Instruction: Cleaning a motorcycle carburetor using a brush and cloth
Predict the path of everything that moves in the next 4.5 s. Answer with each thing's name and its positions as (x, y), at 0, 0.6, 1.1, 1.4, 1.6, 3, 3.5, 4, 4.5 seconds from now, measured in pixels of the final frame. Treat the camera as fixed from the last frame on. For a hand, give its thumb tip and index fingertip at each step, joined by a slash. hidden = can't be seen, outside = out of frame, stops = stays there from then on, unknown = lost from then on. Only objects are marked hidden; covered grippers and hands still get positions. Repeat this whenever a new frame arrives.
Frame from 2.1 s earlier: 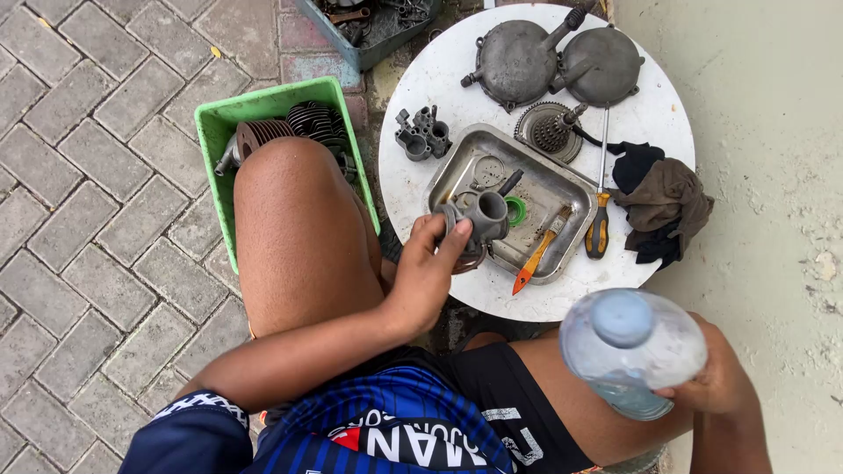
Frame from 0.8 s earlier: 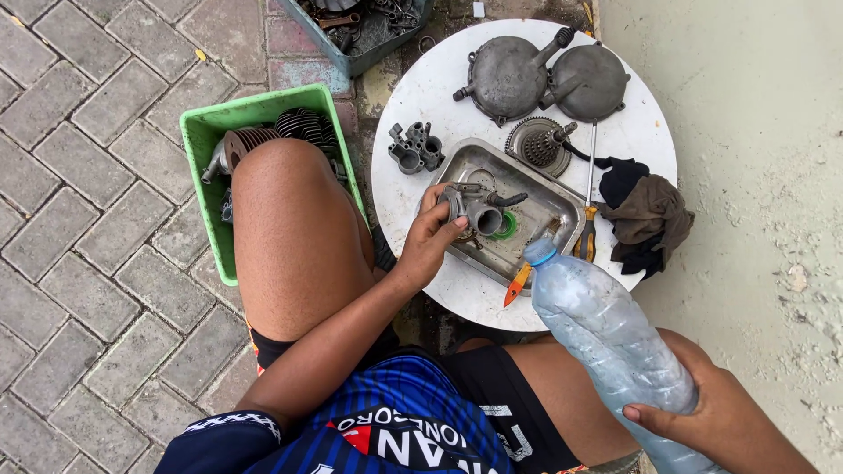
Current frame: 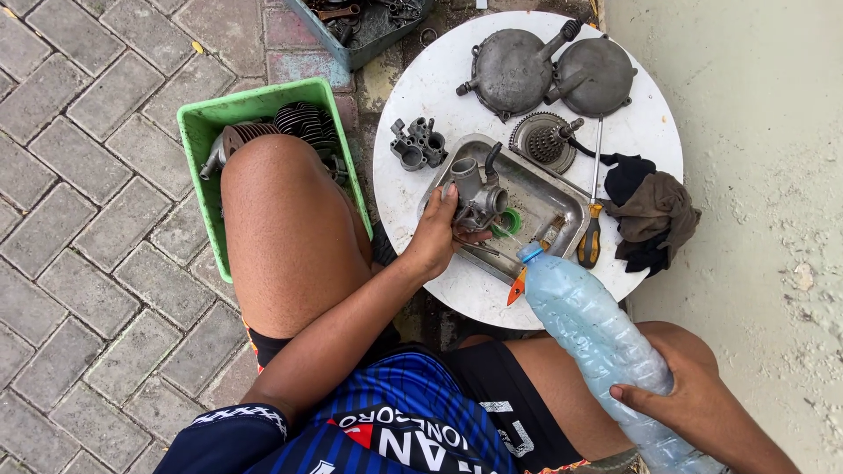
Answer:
metal carburetor with hoses: (476, 200) (484, 210) (480, 208) (474, 194) (468, 194) (442, 221) (442, 220) (436, 211) (431, 214)
clear plastic bottle with blue cap: (606, 353) (612, 350) (605, 357) (610, 361) (601, 362) (615, 217) outside (335, 14) (340, 75)
left hand: (452, 187)/(462, 182) (466, 191)/(480, 189) (458, 185)/(469, 191) (469, 184)/(472, 179) (462, 182)/(461, 172) (429, 201)/(429, 209) (431, 196)/(427, 205) (415, 191)/(413, 202) (412, 194)/(410, 203)
right hand: (613, 386)/(619, 345) (617, 384)/(625, 348) (615, 399)/(623, 355) (616, 399)/(627, 354) (608, 400)/(622, 353) (561, 266)/(603, 207) outside (332, 30)/(353, 14) (343, 90)/(350, 60)

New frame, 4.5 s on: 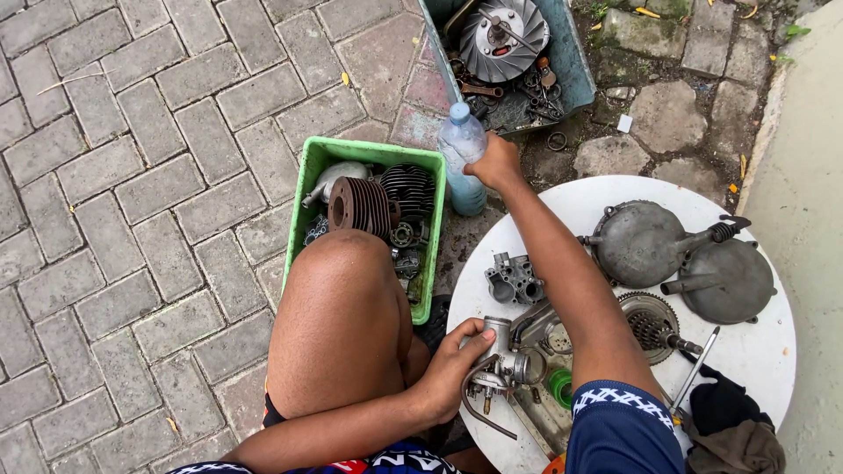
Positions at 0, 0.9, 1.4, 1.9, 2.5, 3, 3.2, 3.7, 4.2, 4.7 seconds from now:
metal carburetor with hoses: (503, 362) (511, 367) (518, 360) (533, 370) (575, 393) (570, 390) (572, 392) (570, 390) (561, 372) (563, 374)
clear plastic bottle with blue cap: (464, 158) (485, 182) (488, 185) (503, 194) stops
orange-handled paintbrush: (556, 465) (556, 465) (556, 465) (556, 465) outside outside outside outside outside outside
left hand: (492, 333)/(487, 339) (501, 338)/(498, 357) (515, 346)/(514, 341) (519, 334)/(536, 350) (579, 376)/(592, 386) (567, 361)/(577, 352) (568, 361)/(576, 351) (567, 360)/(573, 350) (558, 343)/(572, 340) (555, 343)/(569, 338)
right hand: (460, 173)/(478, 147) (486, 171)/(495, 145) (509, 168)/(525, 140) (658, 436)/(657, 422) (611, 456)/(614, 448) outside outside outside outside outside

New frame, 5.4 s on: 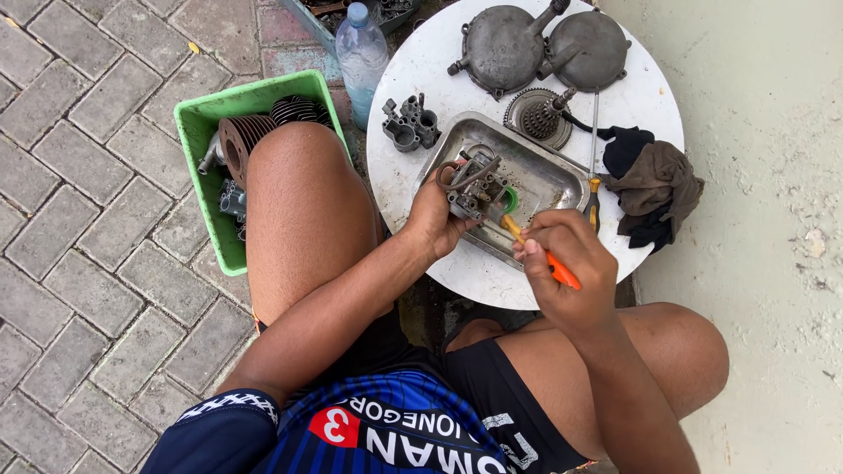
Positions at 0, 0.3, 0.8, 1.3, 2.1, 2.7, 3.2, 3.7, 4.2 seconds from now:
metal carburetor with hoses: (473, 186) (476, 185) (478, 189) (477, 179) (471, 178) (460, 171) (460, 166) (469, 166) (481, 174)
orange-handled paintbrush: (532, 248) (542, 229) (543, 226) (538, 226) (564, 223) (493, 253) (502, 242) (563, 237) (531, 221)
left hand: (453, 169)/(464, 164) (456, 167)/(474, 169) (463, 165)/(485, 174) (453, 153)/(466, 154) (457, 144)/(478, 156) (435, 140)/(470, 140) (435, 138)/(447, 123) (470, 152)/(471, 132) (500, 171)/(490, 146)
right hand: (533, 239)/(526, 247) (546, 226)/(540, 229) (546, 226)/(540, 228) (535, 225)/(532, 232) (588, 227)/(569, 224) (492, 270)/(484, 258) (498, 258)/(490, 245) (585, 253)/(571, 243) (530, 224)/(518, 218)

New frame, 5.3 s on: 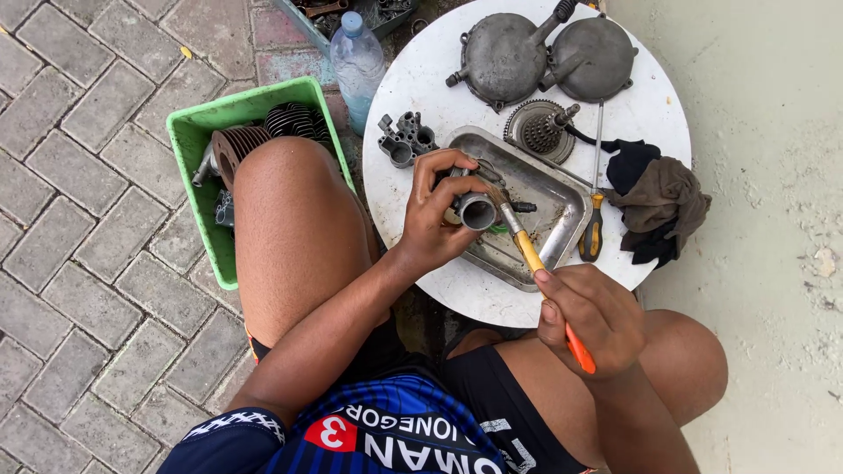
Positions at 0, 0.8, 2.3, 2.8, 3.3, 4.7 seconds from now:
metal carburetor with hoses: (472, 204) (482, 212) (503, 148) (516, 161) (504, 168) (505, 181)
orange-handled paintbrush: (540, 274) (570, 287) (641, 213) (617, 245) (580, 246) (547, 263)
left hand: (490, 203)/(485, 186) (497, 220)/(489, 199) (506, 147)/(486, 147) (509, 165)/(526, 105) (513, 169)/(519, 130) (512, 170)/(525, 146)
right hand: (550, 300)/(542, 276) (582, 300)/(566, 288) (652, 222)/(654, 207) (640, 266)/(624, 240) (589, 258)/(581, 248) (545, 264)/(541, 258)

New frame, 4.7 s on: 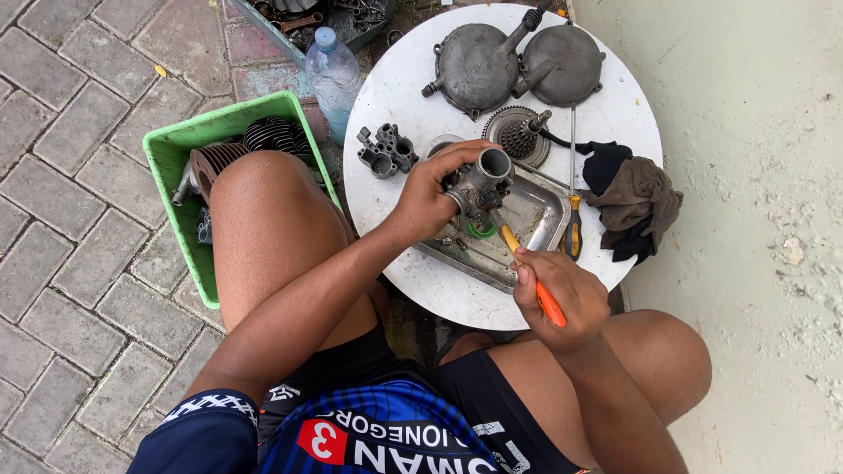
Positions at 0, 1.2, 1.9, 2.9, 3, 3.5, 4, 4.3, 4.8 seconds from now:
metal carburetor with hoses: (481, 187) (475, 199) (487, 233) (492, 231) (495, 228) (493, 231) (501, 233) (495, 236) (480, 197)
orange-handled paintbrush: (526, 266) (565, 263) (570, 270) (534, 286) (533, 289) (549, 304) (565, 290) (575, 304) (597, 271)
left hand: (487, 176)/(498, 153) (488, 193)/(490, 154) (490, 217)/(512, 194) (492, 215)/(520, 199) (490, 214)/(517, 195) (503, 232)/(518, 202) (501, 229)/(525, 206) (499, 226)/(523, 202) (480, 203)/(492, 168)
right hand: (523, 267)/(519, 260) (568, 281)/(560, 259) (581, 284)/(571, 273) (531, 293)/(525, 287) (532, 293)/(524, 286) (540, 309)/(536, 301) (561, 287)/(554, 286) (587, 301)/(567, 303) (605, 284)/(593, 266)

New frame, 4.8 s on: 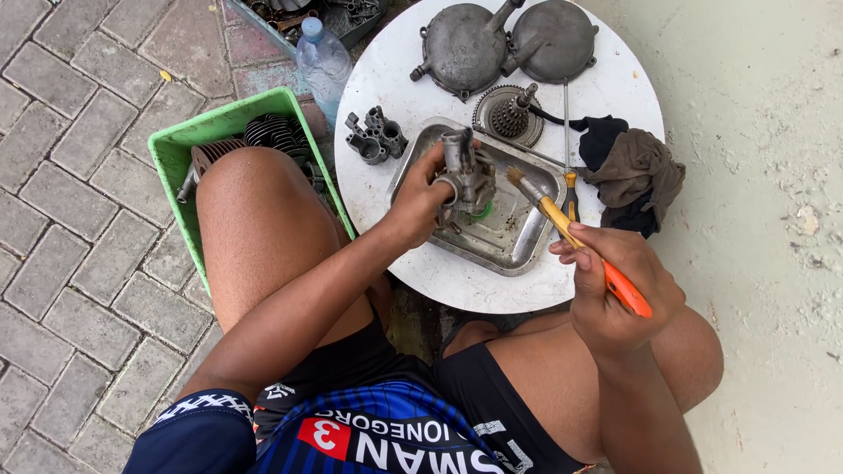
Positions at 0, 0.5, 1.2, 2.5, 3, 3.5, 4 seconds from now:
metal carburetor with hoses: (465, 175) (459, 173) (445, 166) (446, 162) (442, 156) (452, 163) (450, 157)
orange-handled paintbrush: (577, 238) (566, 243) (521, 249) (494, 236) (502, 229) (553, 229) (484, 242)
left hand: (465, 181)/(476, 146) (454, 174)/(474, 138) (441, 163)/(474, 154) (447, 164)/(447, 147) (433, 142)/(438, 129) (449, 144)/(445, 128) (450, 148)/(443, 131)
right hand: (585, 250)/(574, 234) (602, 249)/(568, 240) (544, 263)/(533, 251) (503, 236)/(494, 233) (524, 235)/(504, 231) (571, 229)/(553, 222) (486, 248)/(481, 239)

